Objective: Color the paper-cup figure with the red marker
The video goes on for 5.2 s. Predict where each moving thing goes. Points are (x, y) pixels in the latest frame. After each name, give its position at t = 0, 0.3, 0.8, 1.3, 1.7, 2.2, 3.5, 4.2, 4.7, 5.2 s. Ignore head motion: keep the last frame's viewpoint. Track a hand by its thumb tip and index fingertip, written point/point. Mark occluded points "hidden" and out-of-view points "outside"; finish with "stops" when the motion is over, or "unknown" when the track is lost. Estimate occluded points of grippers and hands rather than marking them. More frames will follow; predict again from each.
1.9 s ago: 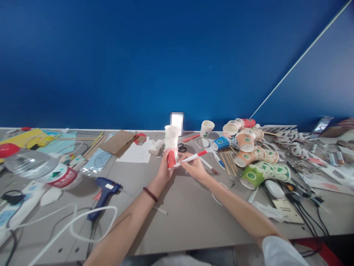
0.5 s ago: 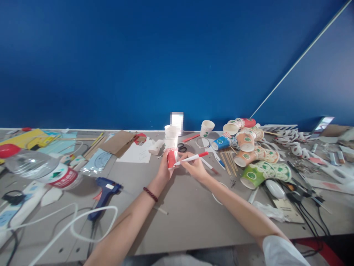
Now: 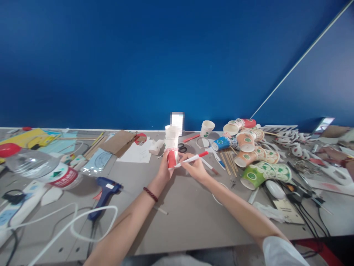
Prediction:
right hand: (180, 163)/(182, 165) (181, 163)/(182, 166) (181, 162)/(182, 165) (182, 163)/(183, 164) (182, 162)/(183, 164) (181, 158)/(184, 160) (184, 153)/(184, 153) (183, 155)/(184, 156) (183, 158)/(184, 158) (182, 161)/(183, 162)

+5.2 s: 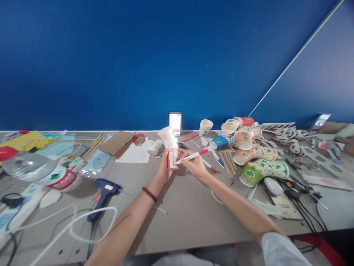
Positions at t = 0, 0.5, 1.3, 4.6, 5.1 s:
right hand: (181, 161)/(182, 162) (178, 164)/(180, 165) (183, 153)/(183, 152) stops

